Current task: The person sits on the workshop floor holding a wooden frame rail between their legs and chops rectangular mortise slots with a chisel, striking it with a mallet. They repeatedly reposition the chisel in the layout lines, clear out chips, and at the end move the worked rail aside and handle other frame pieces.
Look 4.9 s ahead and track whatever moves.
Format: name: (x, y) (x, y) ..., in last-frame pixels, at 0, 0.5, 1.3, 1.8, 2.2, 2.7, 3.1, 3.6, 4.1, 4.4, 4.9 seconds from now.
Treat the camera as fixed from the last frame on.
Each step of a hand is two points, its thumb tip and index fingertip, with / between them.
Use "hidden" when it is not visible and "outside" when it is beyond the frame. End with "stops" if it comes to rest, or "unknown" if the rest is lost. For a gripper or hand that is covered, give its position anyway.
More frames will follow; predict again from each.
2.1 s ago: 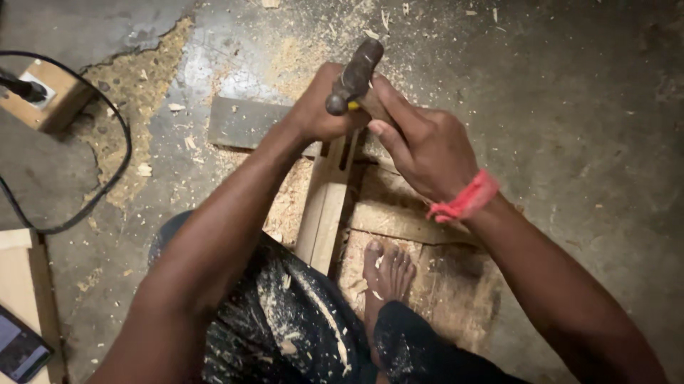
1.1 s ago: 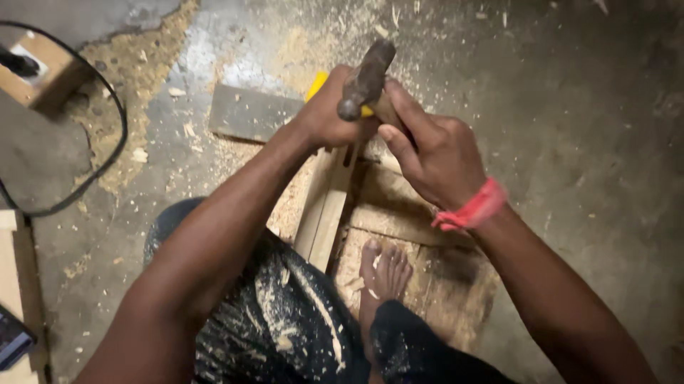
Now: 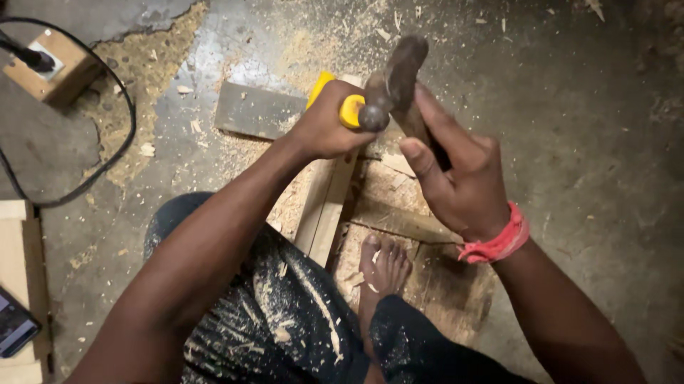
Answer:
ball-peen hammer with wooden handle: (407, 110) (427, 96) (374, 109) (433, 152) (427, 234) (429, 237) (434, 256) stops
wide chisel with worn orange-yellow handle: (352, 113) (354, 117) (358, 129) (331, 74) (259, 83) (250, 118) stops
narrow chisel with bright yellow handle: (320, 90) (320, 90) (320, 90) (320, 90) (320, 90) (270, 56) outside (303, 22) (302, 5) outside outside
left hand: (375, 135)/(368, 131) (371, 134)/(359, 132) (373, 148)/(366, 137) (371, 83)/(359, 87) (286, 97)/(253, 75) (324, 104)/(312, 86) (365, 78)/(368, 59) (373, 101)/(379, 81) (375, 106)/(386, 75) (382, 125)/(384, 89) (369, 95)/(360, 98)
right hand: (410, 150)/(424, 95) (414, 122)/(435, 58) (382, 149)/(385, 110) (425, 171)/(439, 140) (424, 250)/(435, 237) (427, 250)/(443, 246) (443, 221)/(456, 213) (447, 130)/(458, 119) (304, 50)/(333, 26) (300, 94)/(323, 64) (433, 67)/(430, 65)

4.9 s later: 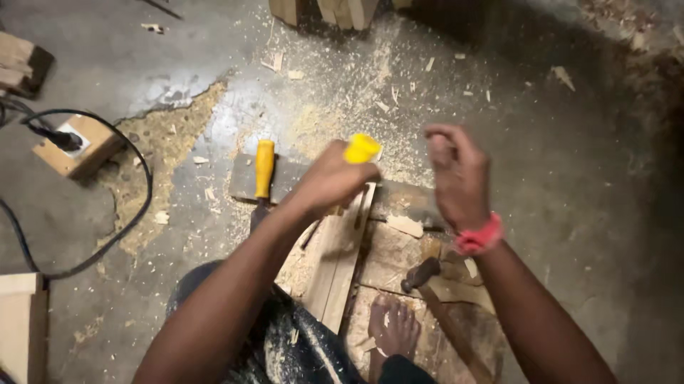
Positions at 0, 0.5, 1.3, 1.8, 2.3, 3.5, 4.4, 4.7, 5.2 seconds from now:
narrow chisel with bright yellow handle: (358, 155) (338, 156) (358, 153) (370, 151) (354, 150) (368, 143) (363, 120) (362, 133) (363, 135)
left hand: (375, 166)/(367, 169) (387, 159)/(380, 150) (404, 105)/(404, 97) (400, 164)/(392, 150) (391, 158)/(383, 150) (401, 153)/(391, 141) (401, 111)/(384, 84) (392, 123)/(386, 104) (390, 118)/(383, 114)
right hand: (433, 144)/(429, 140) (456, 140)/(443, 125) (346, 68)/(357, 71) (426, 70)/(430, 56) (409, 116)/(420, 98) (429, 86)/(432, 60) (353, 82)/(365, 94) (350, 99)/(359, 114) (351, 102)/(362, 113)

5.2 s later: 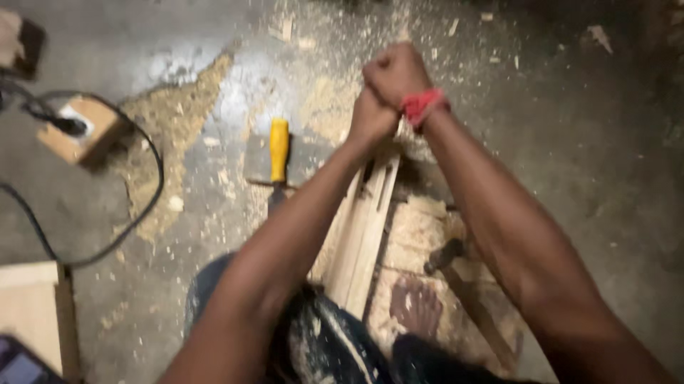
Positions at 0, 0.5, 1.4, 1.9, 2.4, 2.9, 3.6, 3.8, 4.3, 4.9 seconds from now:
ball-peen hammer with wooden handle: (465, 299) (465, 299) (465, 299) (465, 299) (465, 299) (465, 299) (455, 276) (455, 274) (444, 261) (525, 156)
wide chisel with worn orange-yellow handle: (279, 167) (279, 167) (279, 167) (279, 167) (279, 167) (279, 167) (284, 136) (303, 116) (375, 129) (409, 149)
narrow chisel with bright yellow handle: (387, 112) (391, 149) (404, 150) (421, 102) (410, 103) (313, 115) (341, 196) stops
left hand: (412, 91)/(403, 86) (413, 101)/(412, 98) (426, 107)/(419, 95) (413, 100)/(414, 99) (419, 106)/(416, 100) (336, 125)/(307, 101) (299, 144)/(270, 126) (316, 128)/(285, 109) (406, 142)/(386, 139) (421, 154)/(407, 146)
right hand: (369, 74)/(380, 85) (362, 49)/(376, 61) (379, 67)/(392, 86) (382, 88)/(395, 76) (382, 91)/(392, 98) (361, 286)/(355, 229) (447, 279)/(463, 266) (448, 285)/(460, 266) (443, 276)/(449, 259) (510, 196)/(540, 139)

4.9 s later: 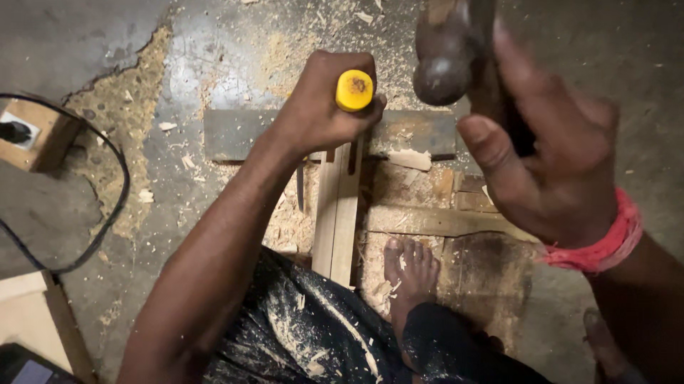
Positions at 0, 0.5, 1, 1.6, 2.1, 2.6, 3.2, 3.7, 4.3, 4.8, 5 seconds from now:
ball-peen hammer with wooden handle: (479, 75) (403, 68) (434, 89) (395, 61) (362, 88) (359, 69) (390, 101) (374, 94) (364, 94) (383, 121) (407, 105)
wide chisel with worn orange-yellow handle: (354, 94) (319, 79) (349, 86) (369, 96) (353, 105) (350, 95) (352, 140) (367, 107) (357, 110) (338, 92) (345, 95)
left hand: (384, 100)/(365, 94) (353, 88)/(341, 84) (367, 98)/(363, 90) (369, 101)/(372, 77) (376, 98)/(378, 80) (376, 92)/(374, 87) (380, 132)/(369, 122) (383, 110)/(379, 97) (384, 102)/(381, 101) (386, 107)/(376, 100) (386, 97)/(371, 84)
right hand: (474, 130)/(499, 50) (402, 125)/(414, 46) (415, 136)/(432, 56) (386, 123)/(377, 52) (384, 120)/(372, 52) (382, 111)/(370, 43) (404, 132)/(397, 73) (402, 111)/(395, 46) (392, 114)/(392, 45) (399, 145)/(394, 86) (424, 139)/(428, 72)

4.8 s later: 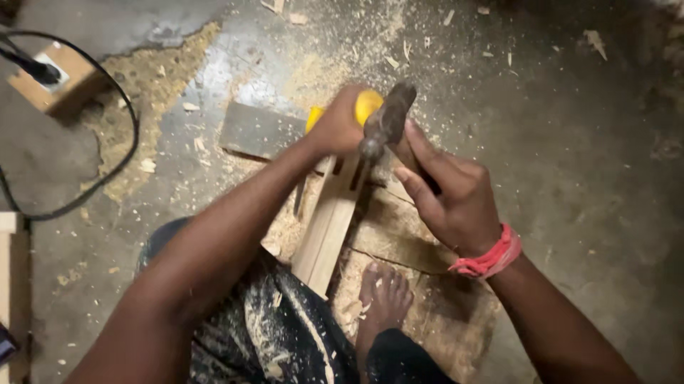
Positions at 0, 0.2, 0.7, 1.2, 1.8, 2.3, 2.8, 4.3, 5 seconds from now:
ball-peen hammer with wooden handle: (400, 142) (425, 132) (411, 118) (388, 125) (395, 109) (407, 155) (403, 140) (436, 161) (425, 132)
wide chisel with worn orange-yellow handle: (367, 109) (375, 112) (372, 120) (381, 131) (367, 96) (358, 135) (357, 144) (380, 115) (374, 115)
left hand: (397, 138)/(389, 131) (399, 130)/(388, 116) (402, 145)/(398, 132) (388, 143)/(389, 131) (390, 123)/(387, 119) (387, 155)/(377, 144) (391, 164)/(392, 146) (390, 138)/(382, 126) (397, 144)/(387, 138)
right hand: (403, 172)/(412, 119) (427, 170)/(444, 113) (409, 153)/(417, 93) (403, 150)/(409, 95) (399, 146)/(406, 95) (410, 193)/(430, 142) (397, 177)/(412, 128) (435, 188)/(449, 141) (425, 157)/(435, 104)

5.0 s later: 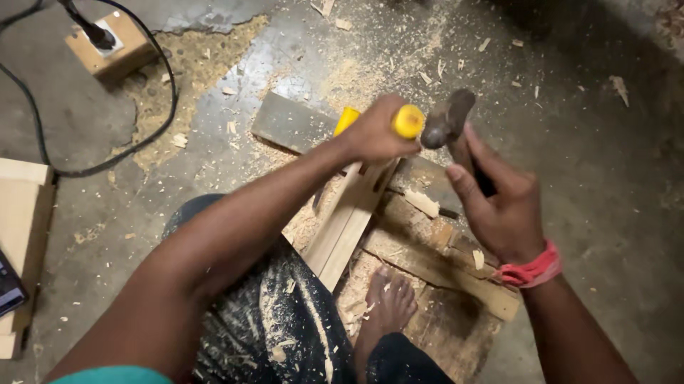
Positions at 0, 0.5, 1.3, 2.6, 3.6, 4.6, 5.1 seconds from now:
ball-peen hammer with wooden handle: (457, 144) (438, 137) (492, 223) (417, 123) (431, 159) (421, 129) (573, 169)
wide chisel with worn orange-yellow handle: (405, 124) (409, 123) (415, 101) (407, 132) (408, 131) (406, 102) (402, 158)
left hand: (424, 154)/(414, 148) (428, 160)/(427, 148) (440, 121)/(441, 95) (431, 134)/(437, 129) (425, 156)/(430, 141) (423, 125)/(424, 121) (413, 180)/(416, 153)
right hand: (453, 168)/(471, 120) (436, 165)/(450, 119) (473, 245)/(491, 215) (432, 147)/(433, 96) (429, 189)/(445, 138) (421, 168)/(433, 120) (513, 178)/(526, 148)

